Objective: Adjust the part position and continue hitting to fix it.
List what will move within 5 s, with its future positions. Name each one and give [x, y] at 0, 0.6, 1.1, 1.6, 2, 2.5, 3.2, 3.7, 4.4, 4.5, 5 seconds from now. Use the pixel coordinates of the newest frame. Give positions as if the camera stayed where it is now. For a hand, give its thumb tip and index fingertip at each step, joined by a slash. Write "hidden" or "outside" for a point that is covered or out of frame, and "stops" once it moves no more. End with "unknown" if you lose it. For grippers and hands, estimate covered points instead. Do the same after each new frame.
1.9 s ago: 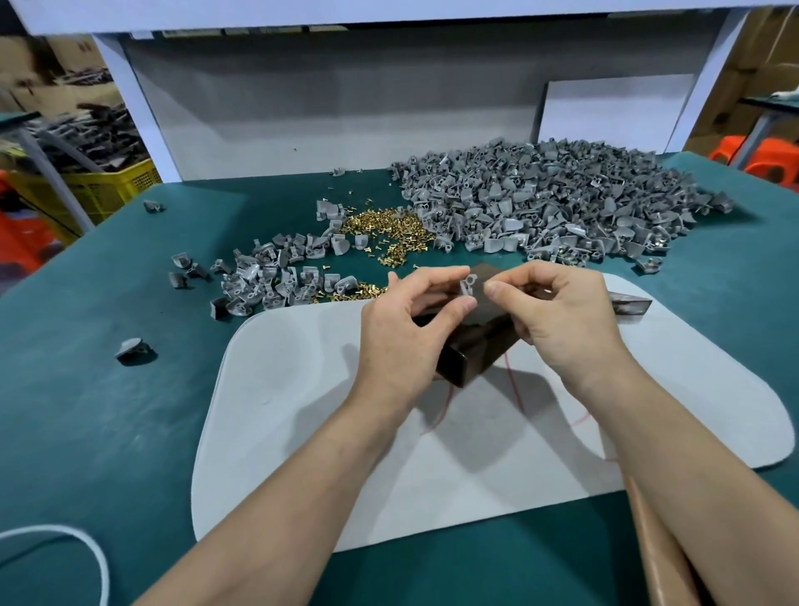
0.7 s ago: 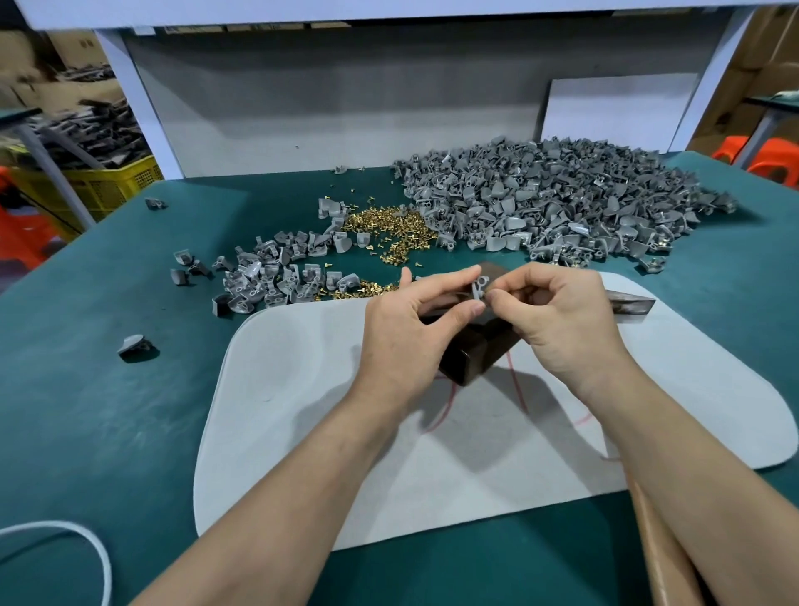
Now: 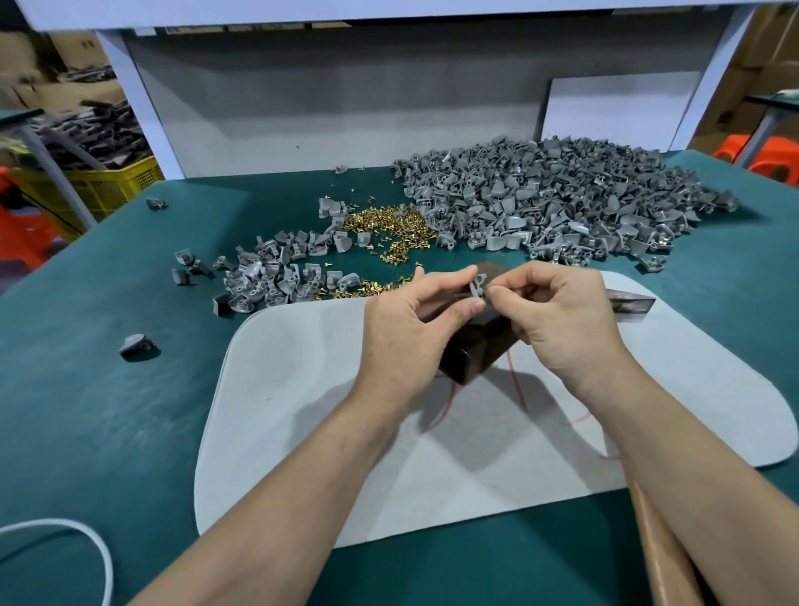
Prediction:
wooden-handled hammer: [640, 497] [640, 497] [640, 497] [640, 497] [640, 497] [640, 497] [714, 423] [641, 423] [568, 421] [569, 422] [577, 431]
small gray plastic part: [478, 286] [478, 288] [480, 290] [478, 285] [478, 284] [461, 284] [468, 303] [471, 300] [466, 302] [467, 303] [471, 306]
left hand: [482, 307]/[483, 266] [481, 310]/[480, 271] [485, 310]/[482, 271] [483, 304]/[478, 272] [486, 302]/[481, 267] [475, 297]/[461, 271] [452, 295]/[458, 292] [459, 300]/[465, 294] [464, 305]/[470, 298] [466, 304]/[471, 300] [471, 308]/[468, 311]
right hand: [482, 288]/[486, 292] [481, 292]/[487, 295] [484, 294]/[488, 297] [494, 284]/[488, 291] [491, 287]/[487, 290] [543, 256]/[550, 262] [611, 296]/[621, 301] [512, 272]/[538, 289] [475, 307]/[482, 309] [476, 306]/[482, 311] [489, 303]/[502, 311]

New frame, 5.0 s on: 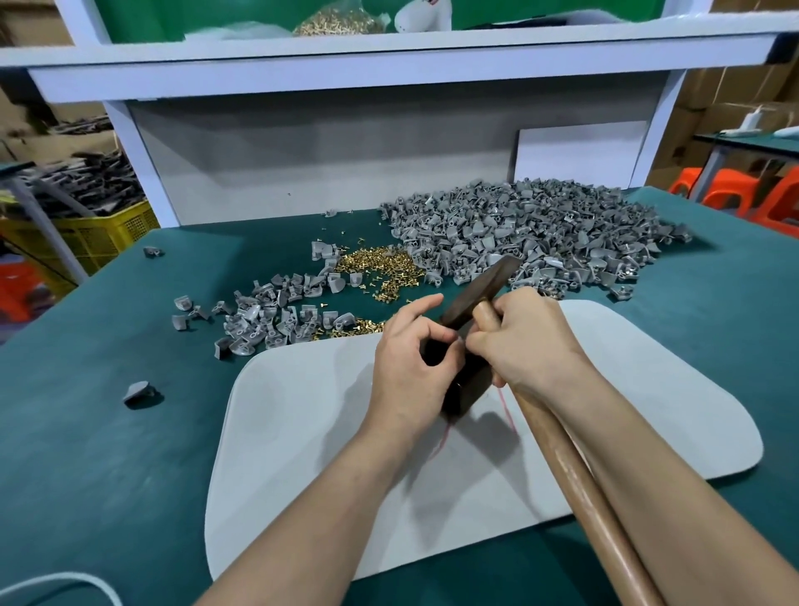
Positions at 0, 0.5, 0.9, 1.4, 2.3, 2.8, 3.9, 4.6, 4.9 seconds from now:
wooden-handled hammer: [558, 450] [568, 439] [567, 429] [561, 429] [562, 440] [575, 439] [597, 422] [617, 426] [601, 421]
right hand: [477, 336]/[489, 343] [470, 335]/[481, 339] [477, 341]/[486, 346] [473, 339]/[483, 343] [462, 338]/[492, 339] [464, 336]/[478, 340] [469, 336]/[473, 341] [470, 335]/[495, 335] [465, 332]/[476, 331]

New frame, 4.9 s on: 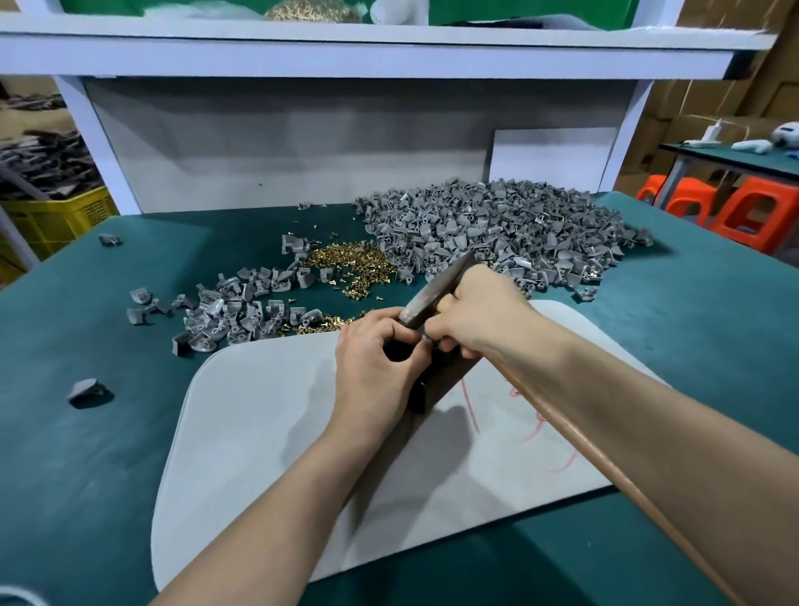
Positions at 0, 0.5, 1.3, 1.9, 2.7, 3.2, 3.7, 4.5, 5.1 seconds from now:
wooden-handled hammer: [557, 421] [422, 288] [611, 412] [599, 421] [599, 424] [610, 411] [605, 437] [587, 430] [618, 432]
left hand: [428, 344]/[425, 347] [430, 341]/[426, 355] [426, 342]/[427, 346] [424, 342]/[426, 344] [425, 341]/[428, 342] [426, 343]/[425, 345] [426, 341]/[428, 344] [428, 336]/[429, 343] [425, 335]/[432, 328]
right hand: [432, 331]/[442, 330] [429, 313]/[445, 309] [449, 285]/[467, 318] [457, 291]/[475, 326] [451, 289]/[469, 326] [453, 260]/[468, 303] [456, 286]/[462, 320] [516, 299]/[513, 333] [523, 292]/[529, 322]

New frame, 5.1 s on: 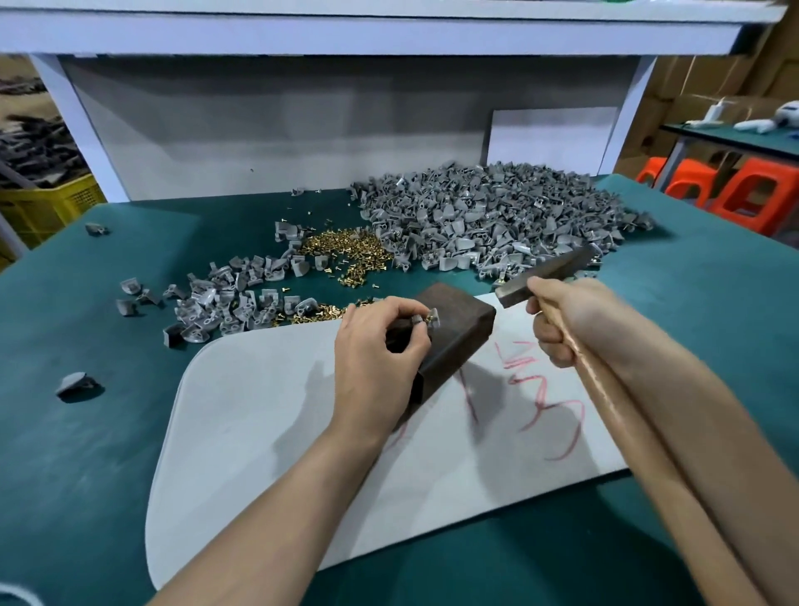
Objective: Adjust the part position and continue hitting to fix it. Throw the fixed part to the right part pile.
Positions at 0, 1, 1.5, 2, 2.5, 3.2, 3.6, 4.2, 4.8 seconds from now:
wooden-handled hammer: [618, 419] [580, 430] [580, 410] [576, 406] [569, 399] [577, 397] [571, 400] [548, 398] [552, 410]
small gray plastic part: [431, 320] [427, 326] [426, 320] [424, 320] [430, 322] [428, 323] [452, 303] [279, 272] hidden
left hand: [422, 323]/[429, 316] [418, 316]/[422, 310] [417, 314]/[421, 304] [411, 311]/[419, 300] [416, 319]/[421, 312] [415, 321]/[422, 317] [432, 297]/[449, 306] [287, 283]/[285, 264] [460, 260]/[466, 254]
right hand: [522, 279]/[528, 309] [452, 276]/[462, 305] [466, 278]/[477, 306] [499, 277]/[500, 305] [450, 273]/[468, 310] [473, 238]/[486, 275] [509, 305]/[512, 332] [496, 308]/[504, 343] [504, 302]/[511, 326]

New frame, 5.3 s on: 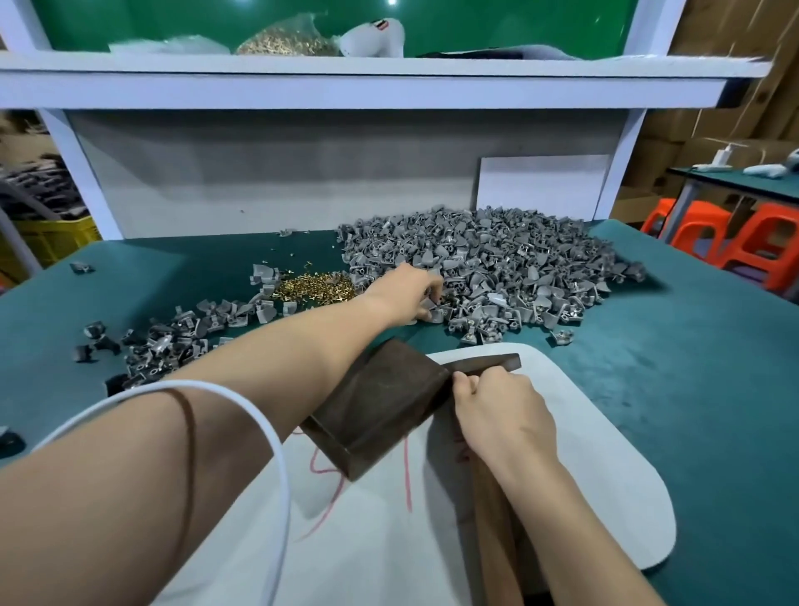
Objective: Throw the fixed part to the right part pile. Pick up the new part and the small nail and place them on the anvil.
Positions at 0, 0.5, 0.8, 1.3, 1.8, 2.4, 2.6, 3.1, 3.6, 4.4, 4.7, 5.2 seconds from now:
wooden-handled hammer: [492, 500] [429, 589] stops
small gray plastic part: [429, 304] [370, 368] [354, 375] [358, 384] [353, 387] [358, 383] [359, 385] [350, 389] [350, 379] [352, 396] stops
left hand: [428, 315]/[431, 299] [369, 353]/[361, 359] [356, 395]/[355, 355] [367, 412]/[366, 368] [362, 412]/[367, 377] [369, 405]/[365, 356] [360, 407]/[364, 350] [362, 407]/[365, 370] [349, 406]/[362, 373] [353, 422]/[367, 410] [354, 418]/[367, 401] [355, 414]/[370, 401]
right hand: [463, 362]/[473, 388] [445, 334]/[446, 365] [379, 374]/[369, 380] [368, 388]/[359, 386] [362, 391]/[350, 392] [370, 379]/[363, 386] [370, 383]/[357, 395] [366, 388]/[363, 391] [359, 397]/[355, 396] [359, 406]/[359, 409] stops

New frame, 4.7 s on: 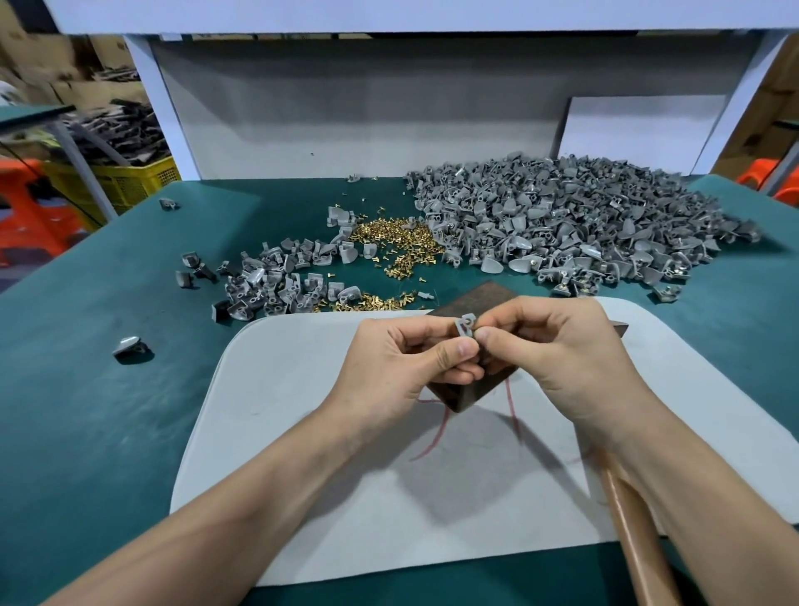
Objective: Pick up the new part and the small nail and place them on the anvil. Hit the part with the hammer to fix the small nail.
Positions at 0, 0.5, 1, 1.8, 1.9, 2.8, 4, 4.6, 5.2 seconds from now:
wooden-handled hammer: [618, 487] [618, 487] [618, 487] [618, 487] [618, 487] [618, 487] [636, 494] [626, 488] [593, 507]
left hand: [477, 349]/[485, 335] [478, 344]/[489, 334] [477, 345]/[487, 335] [478, 351]/[483, 340] [478, 350]/[483, 337] [476, 336]/[486, 332] [451, 336]/[451, 329] stops
right hand: [470, 337]/[472, 339] [481, 337]/[477, 340] [474, 330]/[479, 347] [472, 337]/[478, 353] [473, 335]/[477, 349] [486, 329]/[487, 328] [499, 312]/[513, 316] [510, 285]/[528, 300] [498, 308]/[514, 320]

